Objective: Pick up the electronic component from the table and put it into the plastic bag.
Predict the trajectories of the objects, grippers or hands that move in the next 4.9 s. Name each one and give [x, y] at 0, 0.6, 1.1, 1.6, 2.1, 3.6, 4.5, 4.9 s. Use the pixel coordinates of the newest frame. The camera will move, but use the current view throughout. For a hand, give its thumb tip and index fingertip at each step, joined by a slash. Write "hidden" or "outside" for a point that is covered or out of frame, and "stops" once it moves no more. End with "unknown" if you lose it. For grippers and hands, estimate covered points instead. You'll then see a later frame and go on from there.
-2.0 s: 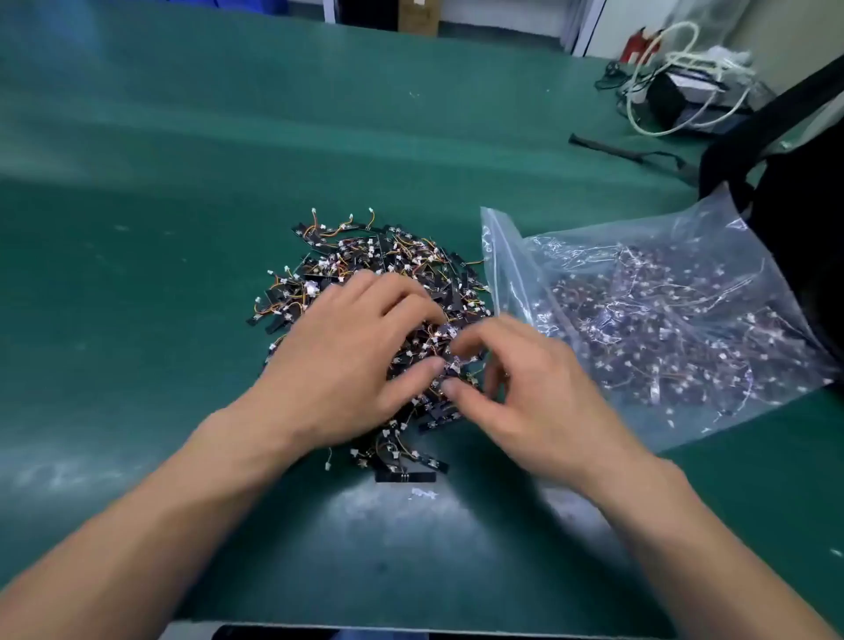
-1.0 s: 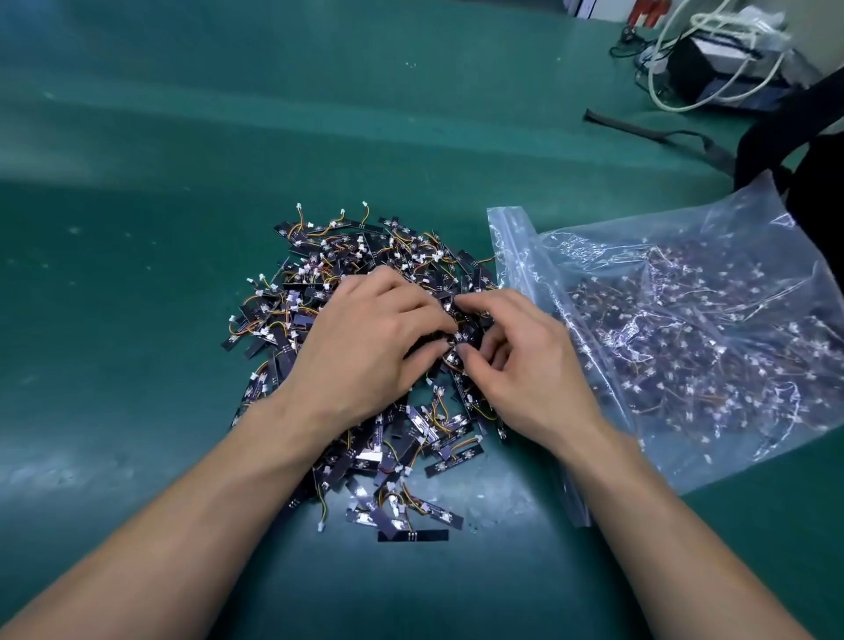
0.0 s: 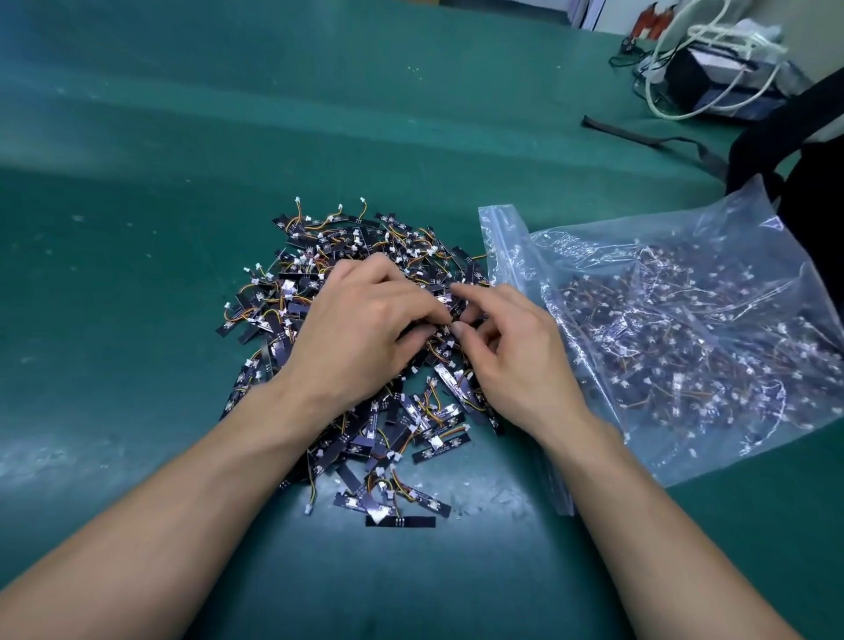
small black circuit strip with wire: [448, 323] [456, 313] [448, 296] [441, 303] [443, 305] [450, 306] [446, 310] [450, 303]
left hand: [432, 330]/[441, 315] [452, 314]/[440, 303] [431, 284]/[426, 275] [432, 303]/[428, 294] [429, 307]/[428, 309] [430, 300]/[434, 300] [435, 314]/[435, 295] [428, 301]/[419, 302]
right hand: [457, 324]/[450, 283] [460, 312]/[458, 305] [458, 297]/[456, 306] [451, 308]/[450, 307] [454, 306]/[452, 316] [449, 316]/[449, 306] [462, 308]/[460, 308] [449, 314]/[458, 291]

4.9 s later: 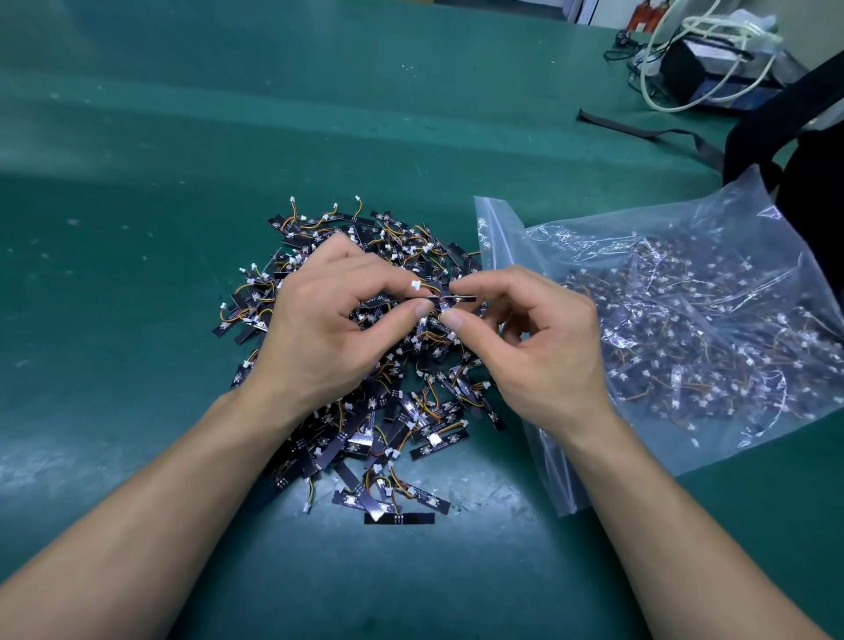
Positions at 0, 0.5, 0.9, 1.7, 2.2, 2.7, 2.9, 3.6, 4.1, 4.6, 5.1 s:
clear plastic zip bag: [666, 326] [666, 326] [666, 326] [666, 326] [666, 326] [666, 326] [666, 326] [673, 330] [702, 335] [715, 330] [678, 331]
small black circuit strip with wire: [444, 298] [440, 302] [443, 306] [442, 304] [440, 306] [442, 306] [442, 307] [435, 308] [476, 297] [581, 305] hidden
left hand: [423, 296]/[414, 298] [422, 300]/[416, 302] [425, 305]/[425, 298] [425, 304]/[425, 298] [424, 304]/[423, 303] [422, 305]/[422, 304] [423, 307]/[423, 304] [428, 305]/[413, 312] [459, 289]/[455, 297] [589, 296]/[555, 308] [409, 291]/[402, 287]
right hand: [444, 308]/[452, 286] [452, 305]/[454, 297] [458, 304]/[457, 303] [458, 305]/[456, 303] [456, 306]/[454, 306] [461, 303]/[458, 309] [461, 304]/[459, 310] [532, 303]/[539, 285] [581, 285]/[572, 266] [624, 248]/[635, 221] [531, 296]/[528, 270]

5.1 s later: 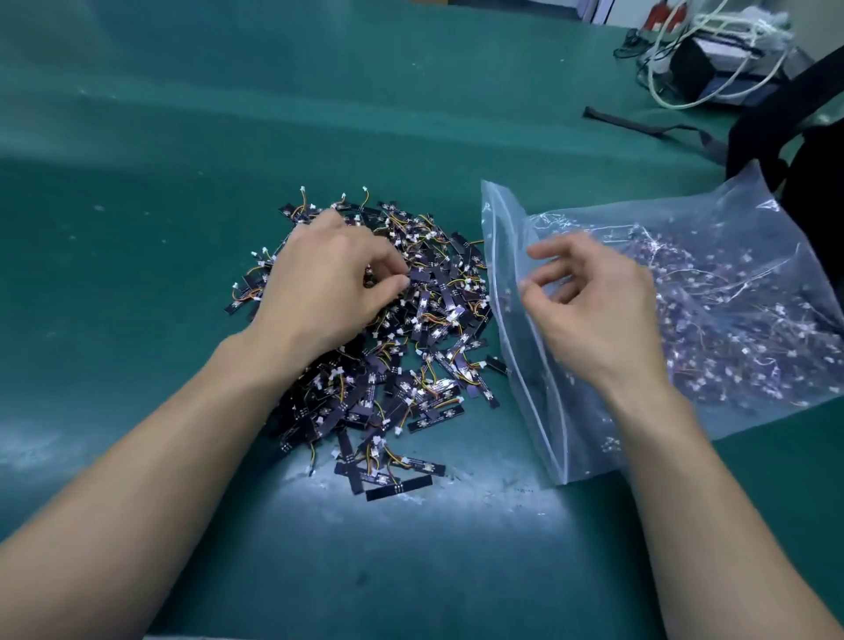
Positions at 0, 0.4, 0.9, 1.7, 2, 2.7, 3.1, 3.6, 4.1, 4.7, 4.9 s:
small black circuit strip with wire: hidden [459, 345] [458, 321] [446, 303] [453, 292] [447, 303] [451, 299] stops
left hand: [410, 274]/[404, 270] [410, 281]/[401, 277] [413, 282]/[409, 279] [435, 293]/[428, 301] [431, 299]/[424, 307] [442, 311]/[434, 298] [433, 295]/[428, 295] [431, 290]/[426, 293] [433, 299]/[426, 292] [435, 299]/[427, 292] [428, 294]/[423, 296]
right hand: [527, 279]/[524, 254] [476, 342]/[468, 336] [469, 311]/[475, 315] [457, 305]/[466, 299] [468, 295]/[476, 282] [468, 298]/[470, 301] [459, 303]/[464, 296] [454, 305]/[464, 288] [462, 302]/[465, 298] [464, 303]/[467, 298] [462, 303]/[466, 282]

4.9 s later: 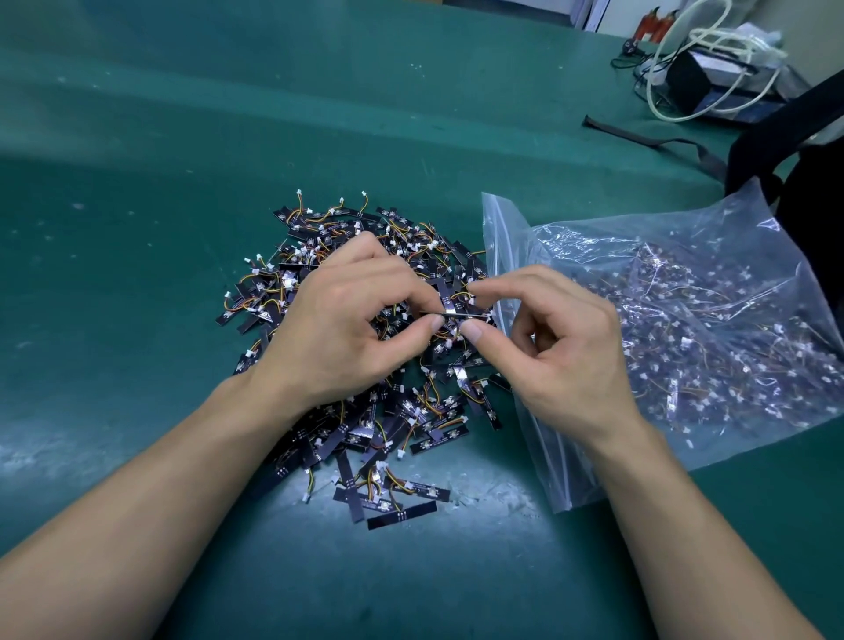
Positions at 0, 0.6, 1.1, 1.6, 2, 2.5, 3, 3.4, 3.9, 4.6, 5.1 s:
clear plastic zip bag: [669, 333] [669, 333] [669, 333] [669, 333] [669, 333] [669, 333] [669, 333] [669, 333] [669, 333] [697, 333] [703, 331]
small black circuit strip with wire: [460, 314] [453, 315] [454, 314] [460, 310] [456, 316] [459, 312] [460, 317] [455, 319] [457, 313] [506, 325] [555, 326]
left hand: [435, 310]/[429, 313] [440, 319]/[435, 311] [439, 312]/[433, 312] [433, 306]/[427, 310] [443, 318]/[434, 307] [438, 309]/[429, 309] [436, 313]/[427, 314] [436, 317]/[431, 316] [433, 313]/[423, 313] [497, 315]/[483, 318] [563, 315]/[545, 312]
right hand: [470, 321]/[474, 300] [473, 315]/[476, 318] [472, 318]/[472, 320] [471, 319]/[468, 312] [476, 314]/[473, 327] [470, 316]/[468, 314] [470, 320]/[470, 317] [468, 319]/[472, 324] [506, 308]/[532, 285] [582, 284]/[566, 259] [585, 279]/[574, 254]

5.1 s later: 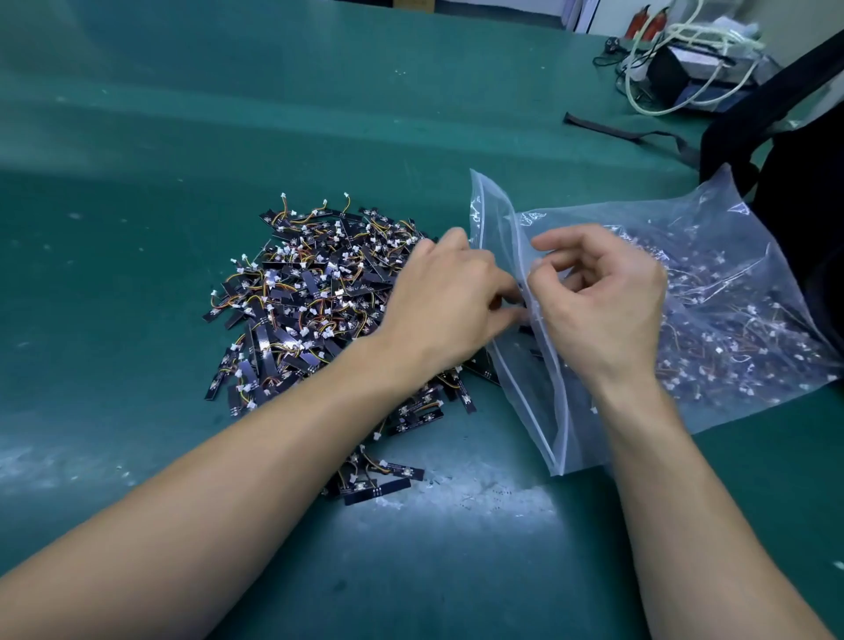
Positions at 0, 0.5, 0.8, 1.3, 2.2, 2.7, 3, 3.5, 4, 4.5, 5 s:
clear plastic zip bag: [655, 307] [640, 311] [636, 309] [628, 311] stops
small black circuit strip with wire: [481, 371] [480, 370] [475, 358] [451, 286] stops
left hand: [531, 301]/[516, 299] [492, 361]/[479, 342] [476, 349]/[461, 347] [424, 283]/[411, 285] [422, 281]/[420, 277] [428, 288]/[421, 275] [425, 283]/[419, 284] [427, 286]/[419, 285] [431, 291]/[423, 285] [423, 286]/[420, 291] [423, 286]/[417, 293]
right hand: [546, 264]/[534, 240] [511, 284]/[501, 272] [506, 288]/[496, 276] [468, 276]/[470, 295] [448, 295]/[446, 274] [454, 289]/[452, 282] [446, 297]/[452, 272] [448, 291]/[449, 285] [451, 293]/[449, 293] [454, 292]/[452, 290] [452, 294]/[450, 286]

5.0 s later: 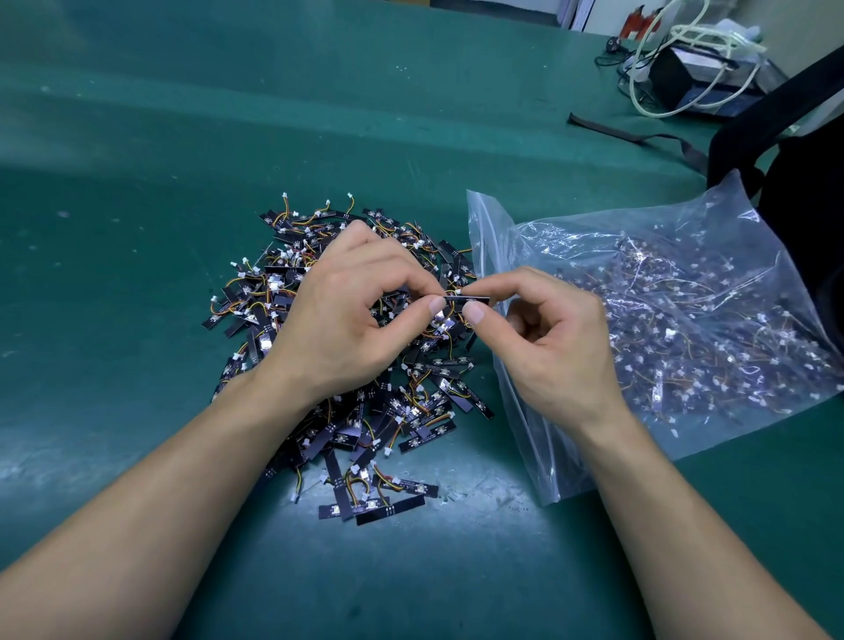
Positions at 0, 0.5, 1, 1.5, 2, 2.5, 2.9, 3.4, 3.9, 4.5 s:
clear plastic zip bag: [654, 326] [654, 326] [654, 326] [654, 326] [654, 326] [654, 326] [654, 326] [672, 326] [684, 327] [650, 325]
small black circuit strip with wire: [460, 298] [457, 297] [456, 300] [458, 296] [455, 297] [454, 299] [457, 305] [482, 319] hidden hidden
left hand: [437, 295]/[431, 301] [435, 293]/[434, 297] [437, 295]/[433, 302] [437, 301]/[439, 281] [439, 292]/[430, 296] [440, 296]/[433, 302] [437, 295]/[422, 306] [468, 309]/[457, 315] [550, 322]/[539, 331] [410, 297]/[400, 302]
right hand: [468, 304]/[466, 296] [473, 297]/[468, 298] [473, 301]/[469, 305] [479, 292]/[475, 303] [468, 299]/[471, 302] [467, 302]/[470, 306] [487, 299]/[499, 286] [540, 283]/[531, 263] [569, 270]/[555, 246] [484, 312]/[494, 306]

